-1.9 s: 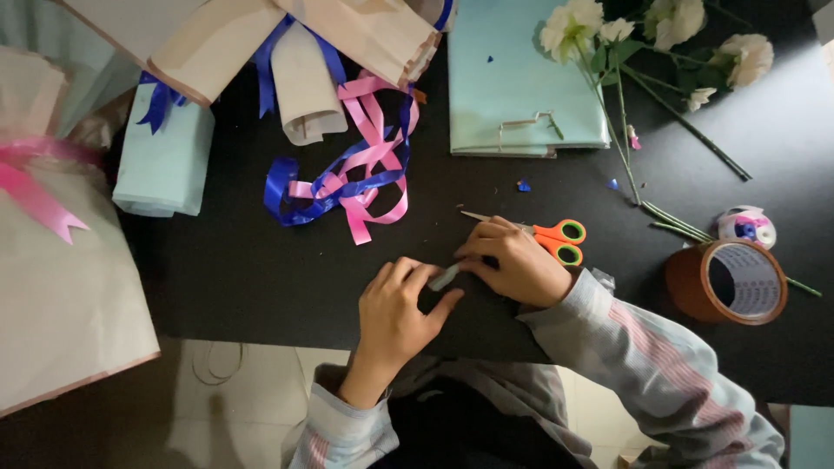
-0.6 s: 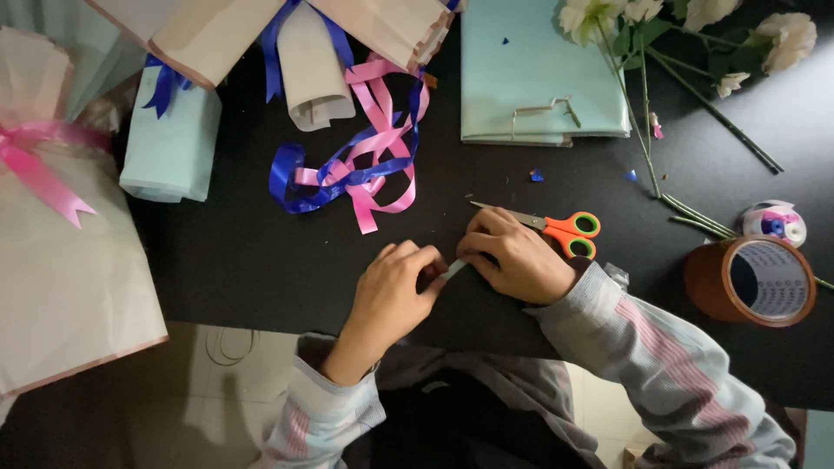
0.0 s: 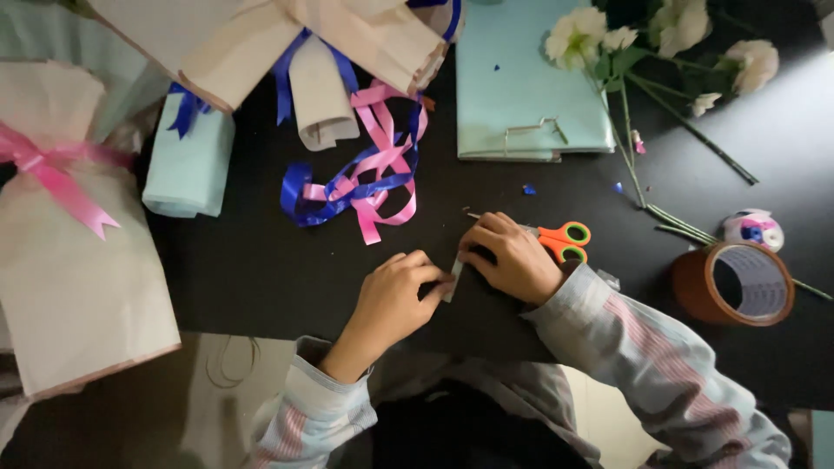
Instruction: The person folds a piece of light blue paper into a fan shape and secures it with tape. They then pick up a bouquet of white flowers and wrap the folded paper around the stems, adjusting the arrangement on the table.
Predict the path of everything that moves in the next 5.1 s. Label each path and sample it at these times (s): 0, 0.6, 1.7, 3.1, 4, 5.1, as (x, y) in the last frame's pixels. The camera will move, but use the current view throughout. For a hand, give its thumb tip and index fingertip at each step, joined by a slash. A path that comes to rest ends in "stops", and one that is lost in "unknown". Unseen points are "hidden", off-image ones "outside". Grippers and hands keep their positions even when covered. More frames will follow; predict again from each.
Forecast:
small folded light blue paper strip: (453, 278) (460, 276) (464, 259) (466, 258) (467, 253) (464, 259)
orange-handled scissors: (546, 237) (559, 242) (544, 257) (547, 262) (548, 270) (570, 218)
left hand: (447, 289)/(447, 284) (457, 301)/(456, 275) (461, 289)/(460, 244) (461, 285)/(464, 240) (463, 272)/(462, 236) (453, 276)/(459, 236)
right hand: (464, 259)/(466, 246) (473, 246)/(476, 225) (511, 264)/(486, 257) (513, 264)/(487, 254) (514, 288)/(494, 296) (472, 247)/(467, 251)

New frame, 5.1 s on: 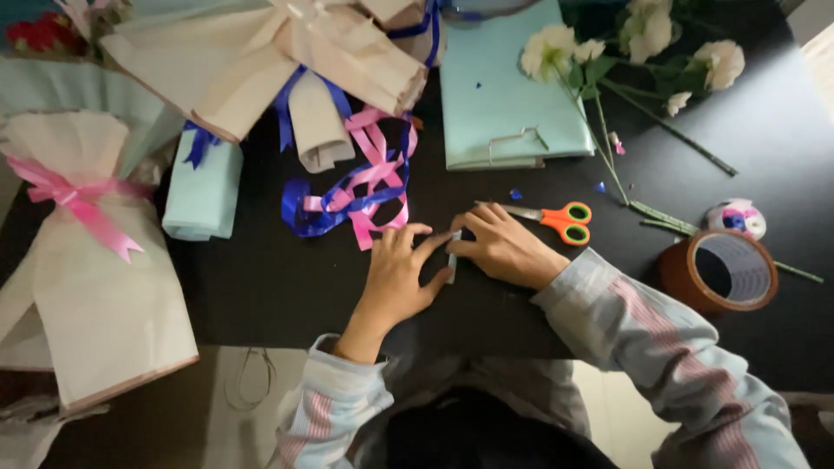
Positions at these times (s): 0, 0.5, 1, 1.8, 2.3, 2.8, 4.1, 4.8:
small folded light blue paper strip: (452, 258) (450, 257) (446, 266) (477, 182) (491, 188) (502, 181) stops
pleated light blue paper sheet: hidden outside outside outside outside outside (479, 0) outside
left hand: (445, 275)/(448, 237) (447, 268)/(445, 260) (445, 272)/(443, 266) (479, 188)/(485, 158) (493, 192)/(495, 174) (481, 176)/(486, 161) (499, 183)/(500, 169) (496, 184)/(499, 170)
right hand: (459, 246)/(455, 250) (459, 252)/(468, 251) (455, 267)/(460, 265) (497, 196)/(500, 189) (512, 191)/(510, 186) (509, 9)/outside outside outside

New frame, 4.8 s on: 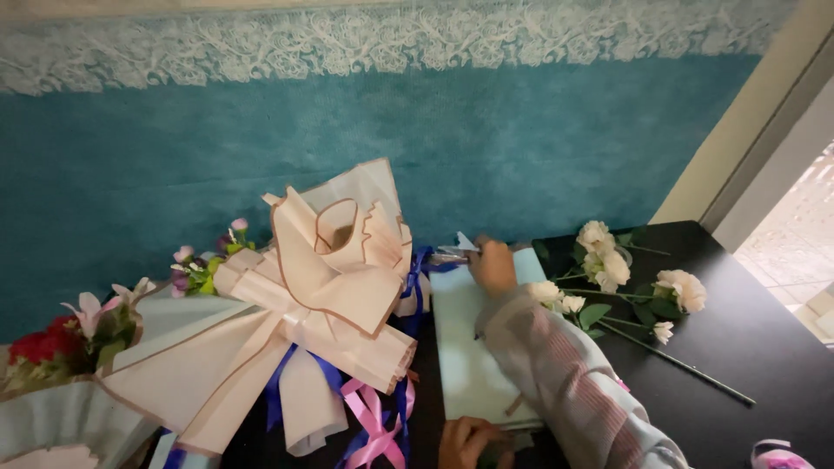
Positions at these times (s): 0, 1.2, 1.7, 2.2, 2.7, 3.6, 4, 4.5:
pleated light blue paper sheet: (464, 248) (490, 440) outside (499, 457) (495, 460) (493, 454) (488, 448) (488, 438)
left hand: (506, 452)/(506, 437) (473, 449)/(465, 430) (465, 458)/(466, 448) (455, 453)/(454, 447) (450, 450)/(450, 444) outside/(463, 434) (471, 467)/(463, 444) (453, 446)/(449, 434)
right hand: (472, 251)/(473, 252) (466, 435)/(474, 422) outside/(501, 467) (505, 463)/(509, 441) outside/(503, 453) outside/(504, 455) (513, 457)/(518, 459) (516, 452)/(521, 451)

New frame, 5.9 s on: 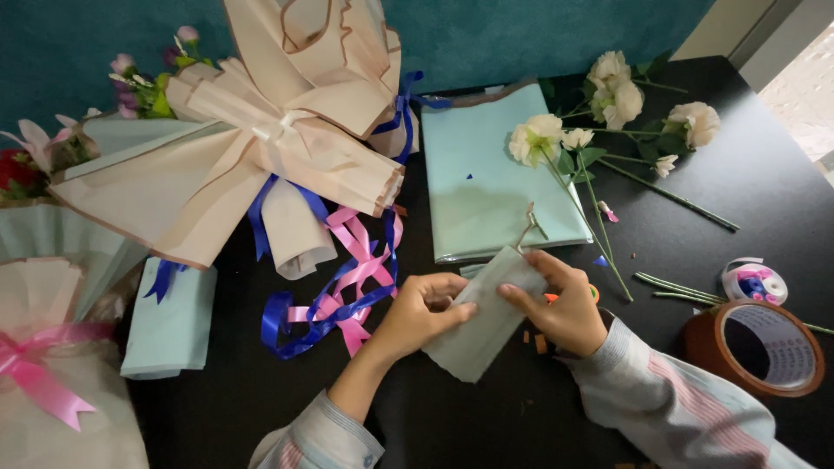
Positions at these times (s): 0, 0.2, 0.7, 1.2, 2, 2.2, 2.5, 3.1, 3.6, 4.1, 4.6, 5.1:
pleated light blue paper sheet: (485, 315) (492, 313) (484, 300) (490, 303) (498, 284) (497, 284) (496, 325) (500, 278) (486, 268) (480, 259) (495, 284) (503, 292)
left hand: (476, 314)/(478, 294) (468, 295)/(469, 274) (445, 263)/(446, 268) (451, 276)/(451, 274) (477, 282)/(473, 272) (472, 282)/(469, 274) (475, 313)/(477, 299) (483, 297)/(476, 277) (452, 272)/(449, 268) (443, 262)/(434, 263) (463, 282)/(453, 272) (479, 296)/(470, 291)
right hand: (501, 288)/(516, 264) (518, 266)/(531, 269) (517, 264)/(516, 268) (529, 254)/(525, 254) (559, 248)/(556, 246) (556, 247)/(552, 244) (498, 290)/(503, 265) (525, 260)/(526, 265) (520, 255)/(519, 264) (531, 250)/(531, 256) (496, 291)/(505, 282) (487, 291)/(500, 292)

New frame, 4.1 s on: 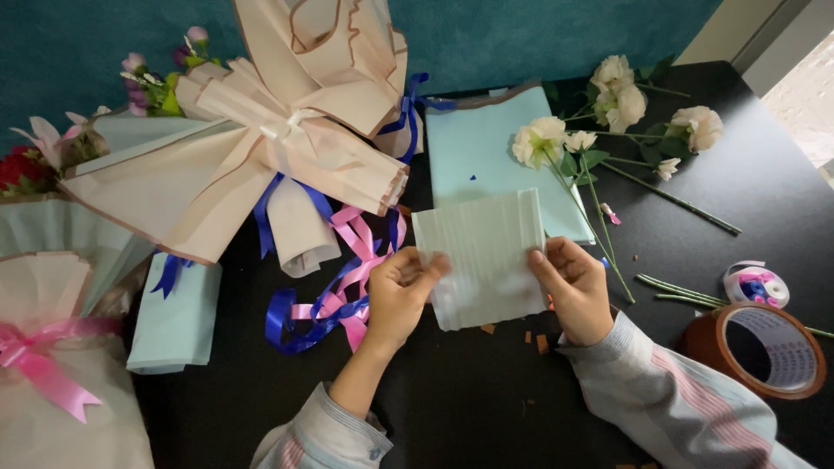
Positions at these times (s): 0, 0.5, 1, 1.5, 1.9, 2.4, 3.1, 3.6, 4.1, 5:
pleated light blue paper sheet: (482, 259) (498, 284) (505, 292) (494, 277) (483, 283) (472, 294) (472, 299) (474, 298) (480, 291) (485, 297)
left hand: (445, 261)/(437, 262) (466, 282)/(456, 272) (482, 296)/(472, 290) (458, 273)/(452, 268) (478, 287)/(463, 262) (477, 294)/(467, 276) (481, 303)/(470, 286) (494, 304)/(482, 290) (486, 303)/(474, 294) (488, 303)/(484, 299)
right hand: (533, 250)/(533, 257) (498, 291)/(507, 282) (489, 291)/(502, 291) (505, 275)/(511, 269) (505, 277)/(506, 264) (501, 281)/(499, 278) (497, 295)/(496, 293) (496, 299)/(498, 293) (499, 292)/(501, 290) (501, 300)/(499, 293)

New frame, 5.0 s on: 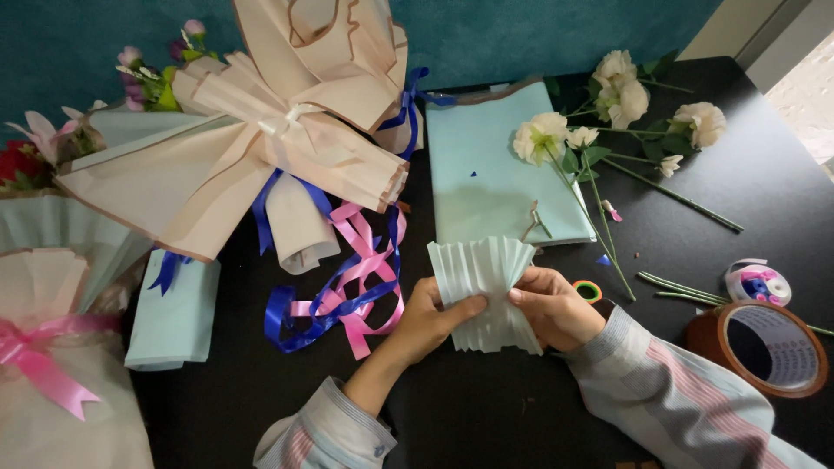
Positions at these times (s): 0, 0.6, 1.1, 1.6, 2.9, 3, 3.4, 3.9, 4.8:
left hand: (488, 300)/(484, 296) (492, 300)/(484, 297) (487, 299)/(479, 297) (489, 297)/(480, 295) (487, 294)/(476, 294) (486, 298)/(474, 296) (494, 297)/(478, 301) (492, 302)/(479, 305) (499, 314)/(494, 303)
right hand: (501, 297)/(499, 290) (506, 299)/(497, 291) (500, 292)/(503, 287) (497, 292)/(501, 288) (499, 285)/(501, 283) (499, 289)/(500, 285) (494, 296)/(497, 291) (506, 307)/(505, 302) (495, 309)/(481, 295)

